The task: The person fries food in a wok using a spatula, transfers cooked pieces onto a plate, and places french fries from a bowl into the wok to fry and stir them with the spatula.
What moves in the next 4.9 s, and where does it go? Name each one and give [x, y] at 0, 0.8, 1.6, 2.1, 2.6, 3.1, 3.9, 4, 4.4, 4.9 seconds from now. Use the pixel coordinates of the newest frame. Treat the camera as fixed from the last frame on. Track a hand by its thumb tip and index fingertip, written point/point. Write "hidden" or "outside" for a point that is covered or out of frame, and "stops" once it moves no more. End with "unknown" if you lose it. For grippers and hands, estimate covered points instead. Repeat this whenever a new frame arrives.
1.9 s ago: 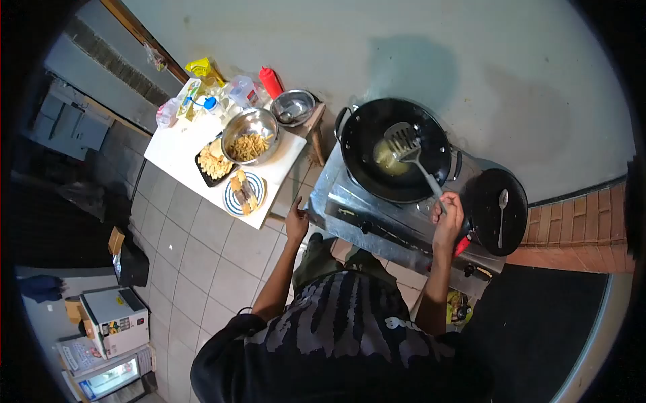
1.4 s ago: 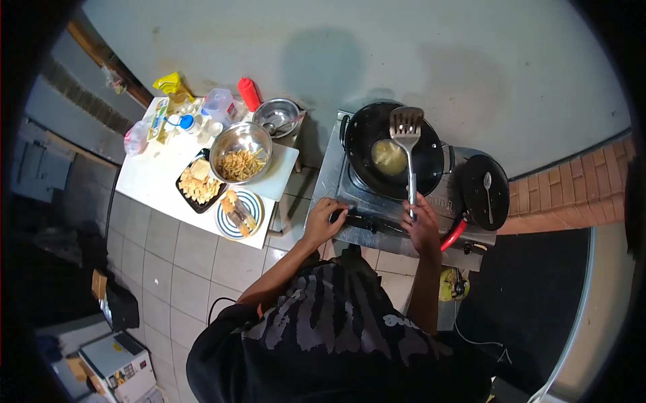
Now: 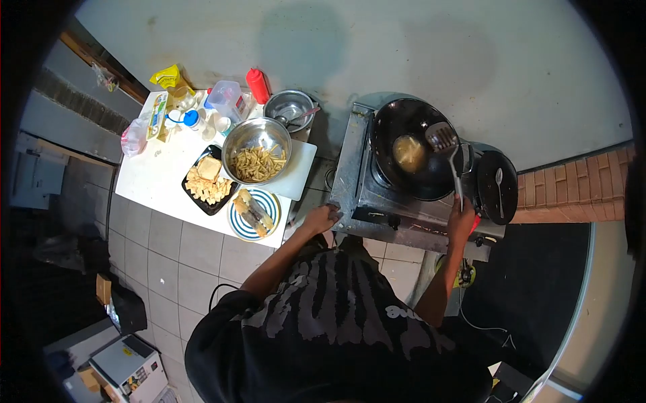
slotted metal spatula: [450, 159] [453, 155] [458, 147] [451, 148] [454, 147] [440, 161] [446, 167] stops
left hand: [339, 215]/[337, 208] [340, 219]/[336, 209] [346, 225]/[332, 205] [345, 221]/[331, 204] [347, 221]/[331, 204] [342, 210]/[343, 205] [569, 338]/[575, 323] [567, 339]/[571, 326] [546, 350]/[541, 336] [398, 303]/[373, 296]
right hand: [457, 192]/[457, 198] [468, 179]/[470, 172] [475, 164]/[473, 154] [465, 160]/[463, 152] [470, 163]/[466, 156] [464, 172]/[459, 165] [467, 183]/[461, 176] stops

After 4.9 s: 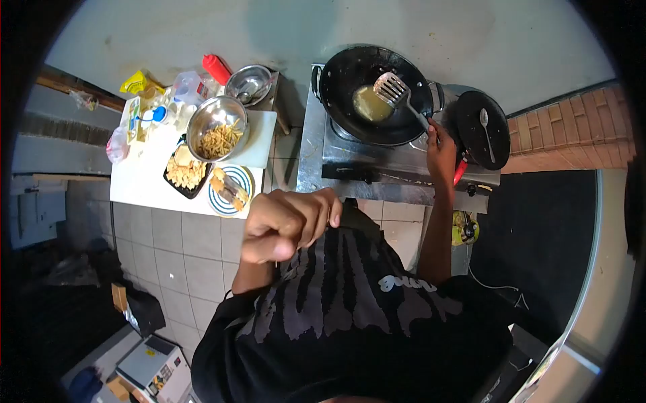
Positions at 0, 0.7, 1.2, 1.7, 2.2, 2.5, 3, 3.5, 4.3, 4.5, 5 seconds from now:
slotted metal spatula: [408, 103] [383, 112] [388, 112] [394, 111] [412, 104] [413, 105] [413, 89] [409, 99] [409, 95] [415, 95] [404, 94]
left hand: [282, 249]/[280, 246] [299, 145]/[304, 132] [292, 143]/[298, 129] [290, 151]/[294, 133] [298, 145]/[303, 132] [303, 137]/[306, 128] [326, 151]/[325, 142] [335, 157]/[333, 149] [338, 170]/[335, 160] stops
right hand: [432, 123]/[430, 117] [411, 128]/[411, 126] [408, 132]/[412, 125] [415, 129]/[418, 124] [431, 123]/[433, 118] [436, 114]/[436, 115] [437, 103]/[434, 99] [434, 106]/[432, 103] [434, 106]/[432, 101] [434, 106]/[432, 100] [431, 111]/[429, 106]

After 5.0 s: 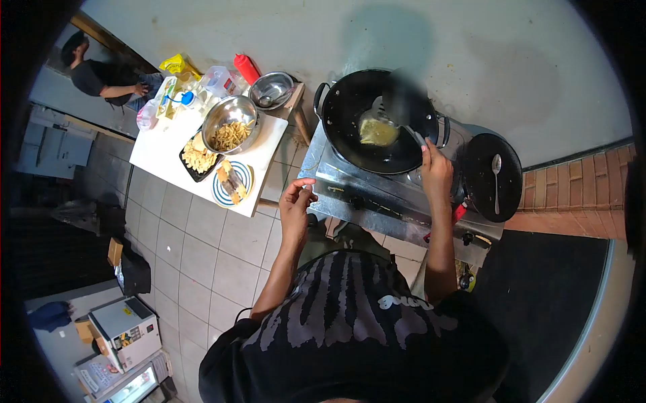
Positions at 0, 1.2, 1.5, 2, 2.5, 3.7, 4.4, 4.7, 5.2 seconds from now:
slotted metal spatula: [401, 122] [396, 127] [385, 127] [378, 126] [391, 135] [403, 115] [400, 120] [407, 126] [407, 132]
left hand: [310, 184]/[313, 179] [272, 162]/[262, 146] [247, 155]/[238, 142] [244, 146]/[237, 133] [227, 135]/[225, 123] [287, 148]/[289, 147] [306, 166]/[311, 155] [315, 170]/[314, 154] [309, 168]/[310, 184]
right hand: [426, 144]/[427, 138] [420, 150]/[423, 146] [402, 153]/[409, 146] [393, 151]/[399, 145] [408, 162]/[413, 153] [423, 142]/[427, 135] [426, 140]/[426, 131] [431, 145]/[432, 137] [431, 151]/[432, 144]

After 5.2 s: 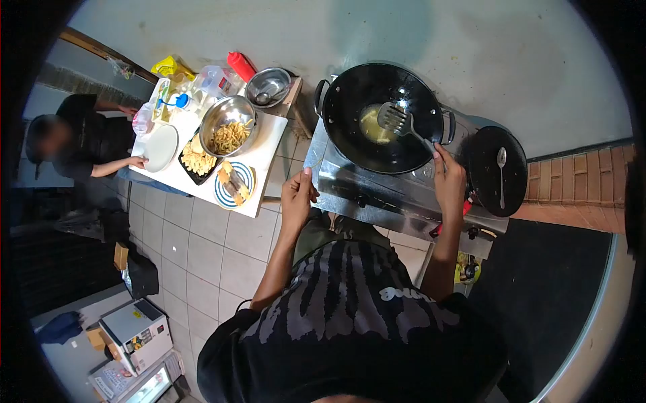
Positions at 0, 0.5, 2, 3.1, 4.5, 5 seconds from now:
slotted metal spatula: [412, 130] [408, 118] [420, 118] [429, 104] [387, 98] [398, 114]
left hand: [311, 171]/[314, 188] [306, 170]/[313, 187] [282, 170]/[284, 159] [252, 171]/[247, 176] [268, 156]/[272, 137] [263, 162]/[267, 147]
right hand: [437, 150]/[437, 142] [435, 135]/[436, 130] [450, 140]/[448, 135] [440, 151]/[441, 145] [423, 119]/[419, 103] [446, 130]/[441, 113]

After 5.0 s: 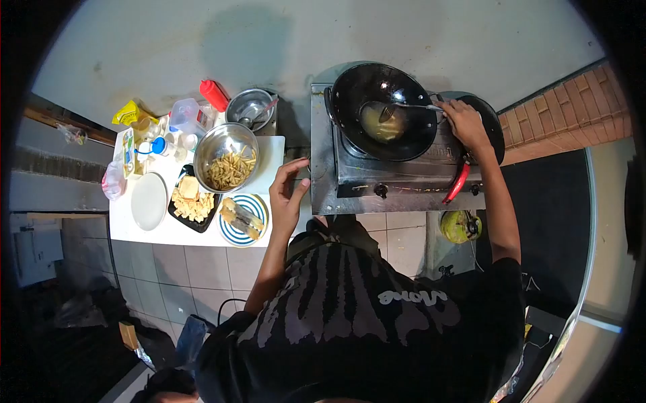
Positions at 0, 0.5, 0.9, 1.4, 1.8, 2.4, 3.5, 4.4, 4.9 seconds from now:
slotted metal spatula: [403, 106] [407, 95] [405, 109] [396, 125] [395, 137] [397, 128] [411, 124] [423, 109] [417, 112]
left hand: [309, 177]/[306, 161] [304, 180]/[302, 165] [303, 178]/[302, 164] [304, 177]/[303, 164] [306, 177]/[305, 165] [302, 178]/[300, 166] [291, 172]/[290, 160] [305, 162]/[302, 190] [338, 192]/[332, 207]
right hand: [446, 110]/[439, 97] [436, 108]/[430, 95] [436, 120]/[429, 109] [425, 142]/[420, 130] [421, 165]/[417, 149] [428, 157]/[424, 140] [444, 142]/[443, 134] [451, 127]/[448, 116] [451, 121]/[447, 114]

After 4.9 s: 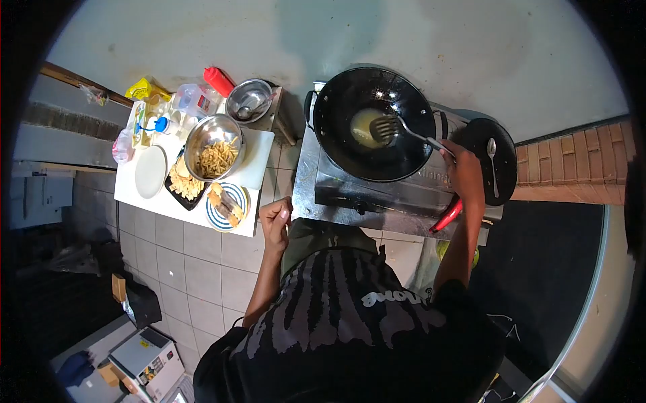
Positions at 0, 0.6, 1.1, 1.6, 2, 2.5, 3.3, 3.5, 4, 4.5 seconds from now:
slotted metal spatula: [407, 130] [406, 137] [405, 144] [403, 155] [399, 187] [305, 241] [322, 229] [367, 193] [430, 127] [391, 137]
left hand: [284, 208]/[284, 219] [291, 206]/[285, 222] [290, 207]/[281, 224] [285, 216]/[277, 233] [264, 242]/[257, 257] [212, 290]/[215, 300] [230, 275]/[231, 290] [245, 251]/[244, 267] [274, 194]/[273, 212] [236, 180]/[240, 174]
right hand: [445, 146]/[443, 138] [440, 153]/[438, 144] [441, 160]/[439, 150] [440, 175]/[437, 162] [433, 221]/[433, 207] [340, 276]/[342, 263] [341, 267]/[345, 258] [386, 246]/[385, 238] [451, 162]/[455, 152] [421, 164]/[423, 150]

